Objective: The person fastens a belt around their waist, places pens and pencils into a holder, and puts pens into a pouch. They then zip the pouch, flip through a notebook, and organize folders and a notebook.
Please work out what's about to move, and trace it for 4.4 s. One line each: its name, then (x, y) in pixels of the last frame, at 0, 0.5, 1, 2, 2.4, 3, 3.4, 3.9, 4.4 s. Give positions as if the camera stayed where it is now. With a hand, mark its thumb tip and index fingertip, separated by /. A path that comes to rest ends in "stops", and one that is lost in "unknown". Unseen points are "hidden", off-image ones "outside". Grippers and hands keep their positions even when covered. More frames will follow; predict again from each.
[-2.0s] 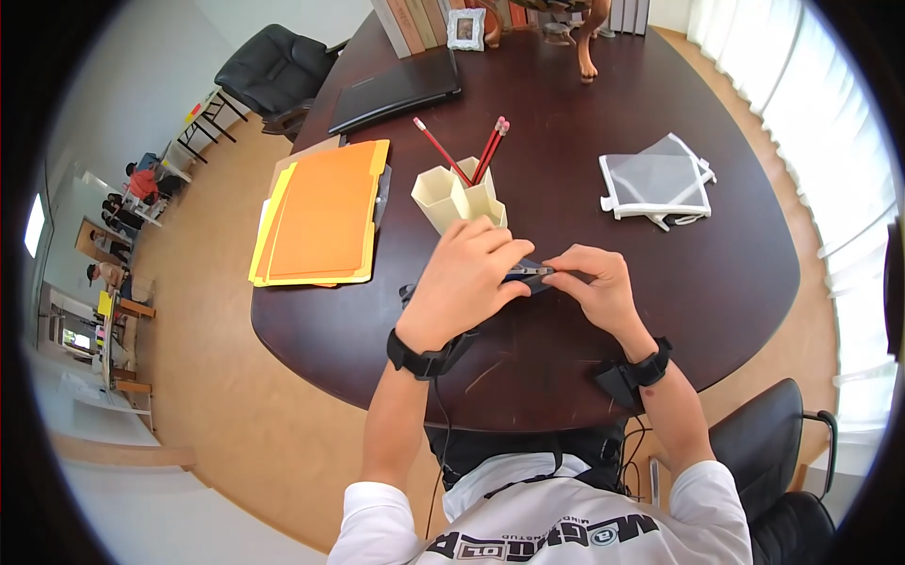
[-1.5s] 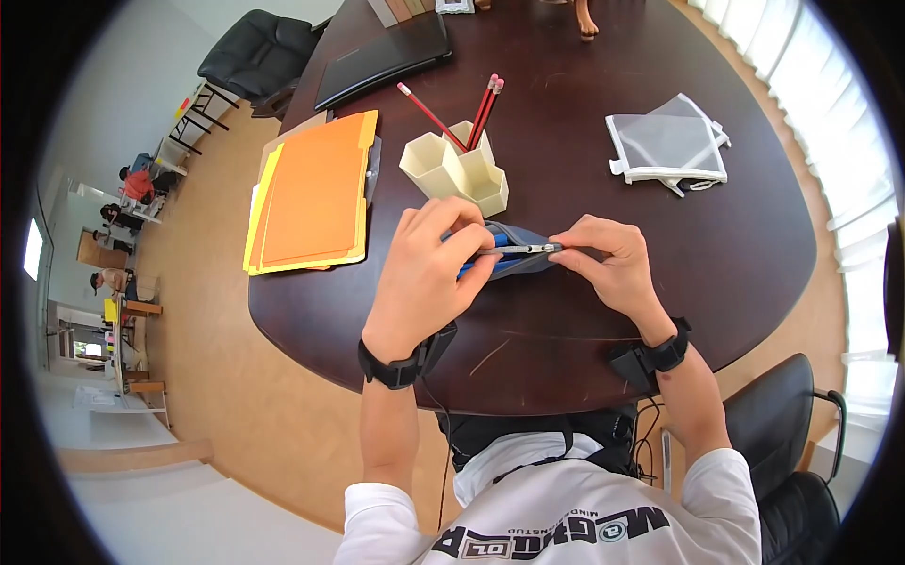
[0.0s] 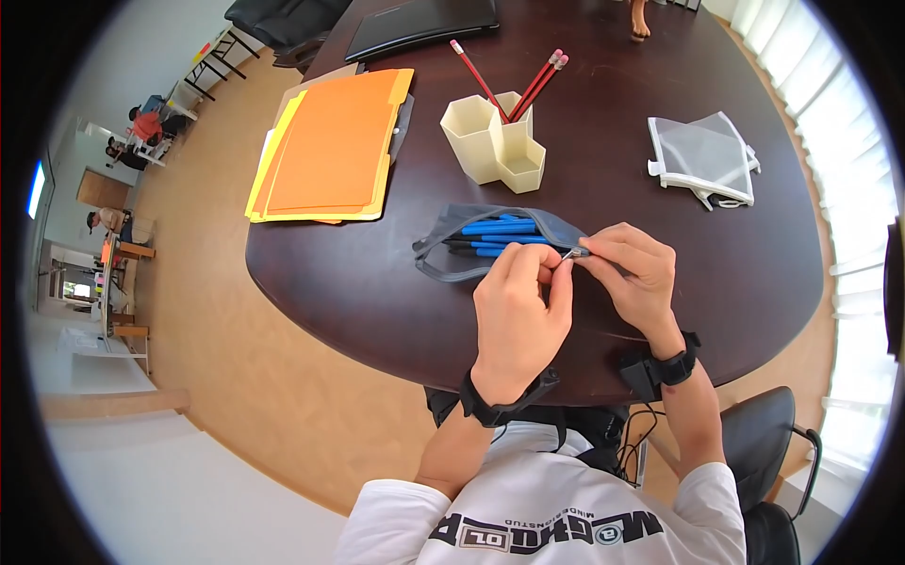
dark gray mesh pouch with blue pens: (495, 240) (519, 225) (545, 227) (536, 245) (536, 252) (351, 210) (381, 145) (378, 156) (378, 156)
left hand: (565, 263)/(554, 263) (420, 254)/(412, 258) (476, 223)/(465, 206) (444, 204)/(444, 204) (462, 235)/(442, 245) (281, 224)/(281, 218) (378, 186)/(355, 180) (467, 182)/(460, 173) (469, 184)/(464, 174)
right hand: (583, 257)/(585, 243) (616, 226)/(619, 212) (599, 220)/(597, 199) (625, 214)/(628, 199) (622, 213)/(626, 200) (621, 211)/(625, 202) stops

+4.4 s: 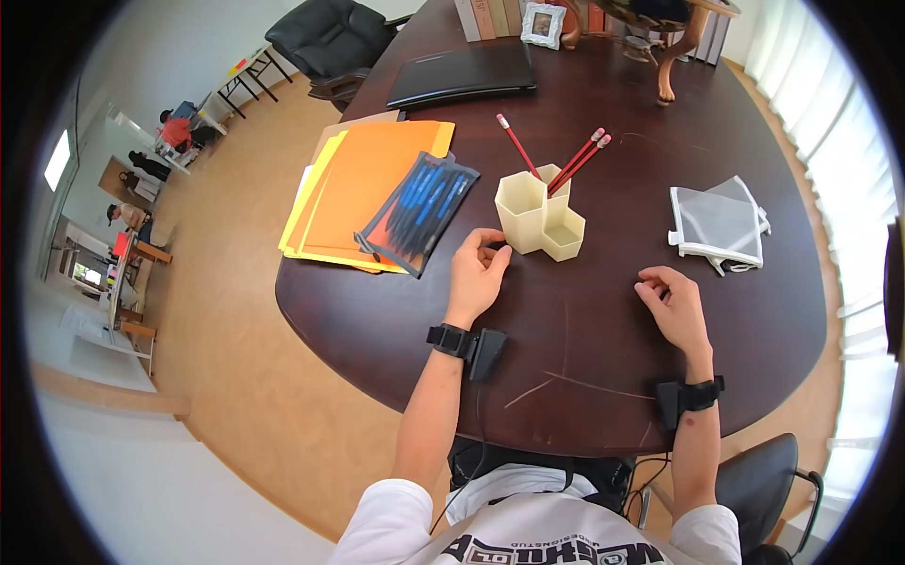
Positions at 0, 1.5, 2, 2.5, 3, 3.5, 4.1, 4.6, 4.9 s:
white mesh zipper pouch: (717, 226) (722, 223) (755, 187) (630, 259) (618, 280) (620, 276) (622, 273) (663, 251) (663, 251)
left hand: (507, 248)/(502, 238) (506, 249)/(507, 247) (506, 248)/(507, 246) (506, 249)/(506, 246) (507, 249)/(506, 246) (507, 250)/(507, 247) (509, 251)/(509, 248) (488, 162)/(488, 160) (523, 166)/(519, 139)
right hand: (641, 287)/(645, 277) (712, 246)/(713, 241) (786, 187)/(785, 186) (680, 249)/(672, 252) (661, 263)/(658, 266) (665, 262)/(662, 265) (671, 263)/(668, 262) (705, 259)/(700, 247) (707, 258)/(703, 245)

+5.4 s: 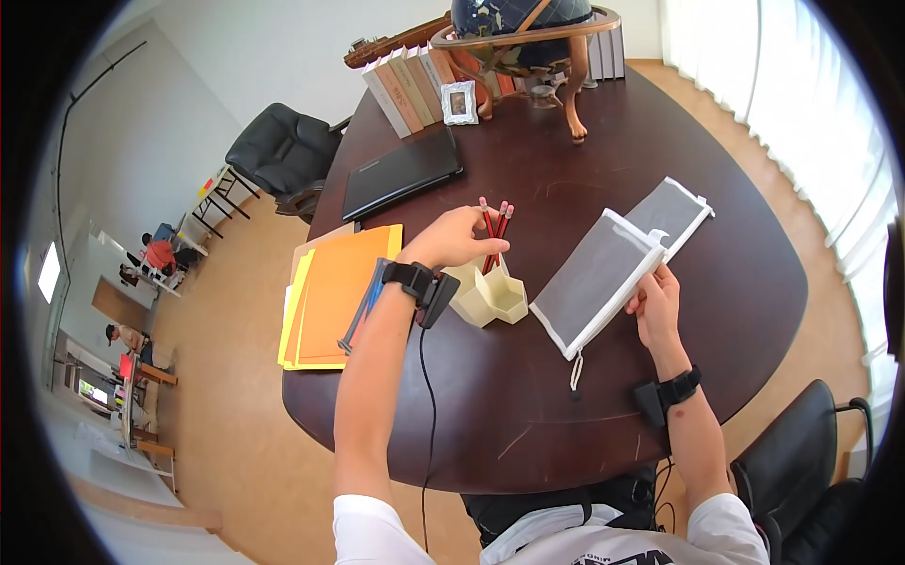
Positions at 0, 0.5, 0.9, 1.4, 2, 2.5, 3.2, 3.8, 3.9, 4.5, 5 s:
white mesh zipper pouch: (597, 284) (596, 283) (595, 279) (597, 297) (580, 320) (586, 335) (581, 342) (577, 340) (578, 334) (575, 344) (577, 337)
bunch of red pencils: (493, 237) (475, 227) (521, 309) (531, 349) (531, 354) (542, 357) (545, 362) (558, 349) (559, 342) (563, 343) (567, 341)
left hand: (503, 247)/(494, 223) (489, 215)/(482, 219) (537, 310)/(535, 298) (522, 349)/(525, 337) (534, 371)/(526, 351) (555, 371)/(549, 350) (550, 382)/(550, 359) (540, 375)/(541, 361) (539, 373)/(543, 357) (524, 359)/(542, 341) (527, 359)/(539, 339)
right hand: (640, 276)/(633, 261) (634, 279)/(633, 259) (625, 291)/(655, 234) (634, 279)/(642, 262) (623, 297)/(625, 294) (613, 314)/(618, 316) (609, 318)/(615, 321) (607, 319)/(614, 323) (608, 318)/(615, 321) (607, 324)/(610, 325) (615, 314)/(617, 319)

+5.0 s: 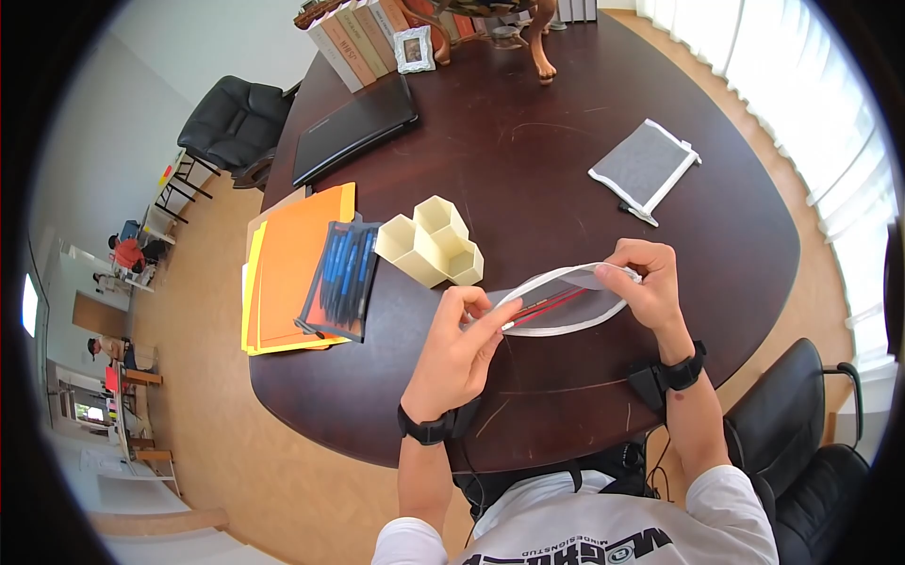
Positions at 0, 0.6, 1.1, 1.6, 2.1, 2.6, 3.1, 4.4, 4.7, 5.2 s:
white mesh zipper pouch: (556, 301) (554, 293) (546, 297) (534, 302) (533, 302) (527, 298) (521, 281) (539, 264) (537, 271) (486, 278)
bunch of red pencils: (544, 305) (548, 306) (539, 309) (538, 306) (530, 303) (541, 303) (533, 287) (537, 262) hidden hidden
left hand: (497, 329)/(510, 306) (486, 311)/(485, 299) (473, 309)/(478, 293) (457, 314)/(480, 302) (469, 309)/(466, 297) (454, 318)/(456, 301) (441, 308)/(435, 301) (464, 320)/(466, 306) (465, 316)/(462, 310) (412, 310)/(408, 308)
right hand: (600, 272)/(602, 277) (600, 260)/(601, 271) (601, 265)/(600, 277) (596, 268)/(598, 279) (587, 277)/(586, 280) (587, 270)/(586, 275) (589, 261)/(589, 235) (479, 312)/(473, 295) (492, 311)/(492, 305) (579, 241)/(578, 241)

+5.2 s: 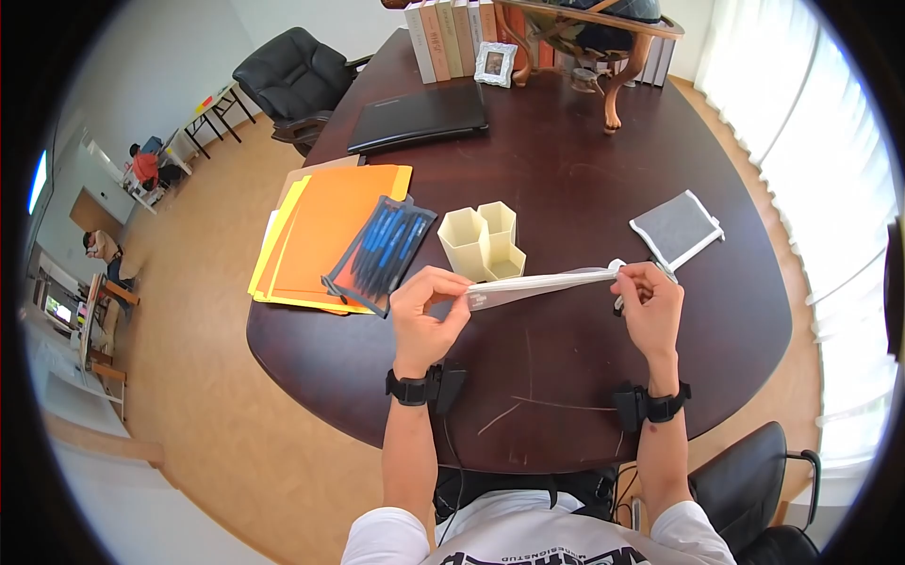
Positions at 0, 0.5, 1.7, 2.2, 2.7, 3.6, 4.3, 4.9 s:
left hand: (465, 295)/(465, 292) (459, 293)/(459, 286) (473, 293)/(471, 287) (478, 309)/(475, 302) (478, 297)/(472, 287) (475, 300)/(471, 284) (471, 310)/(465, 286) (470, 307)/(466, 284)
right hand: (621, 276)/(620, 275) (622, 277)/(619, 271) (605, 278)/(607, 265) (605, 279)/(607, 270) (608, 278)/(610, 267) (600, 283)/(600, 280) stops

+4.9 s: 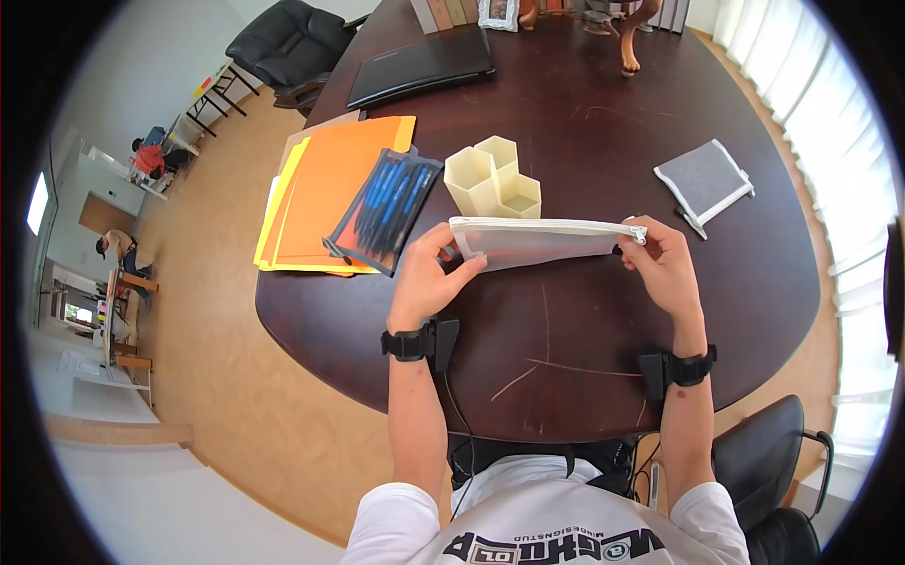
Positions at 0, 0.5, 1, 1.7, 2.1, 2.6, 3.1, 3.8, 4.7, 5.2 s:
right hand: (620, 239)/(618, 235) (621, 238)/(618, 226) (626, 234)/(622, 231) (618, 241)/(615, 236) (618, 242)/(617, 241) (624, 240)/(621, 240) (625, 244)/(621, 238) (634, 241)/(633, 220) stops

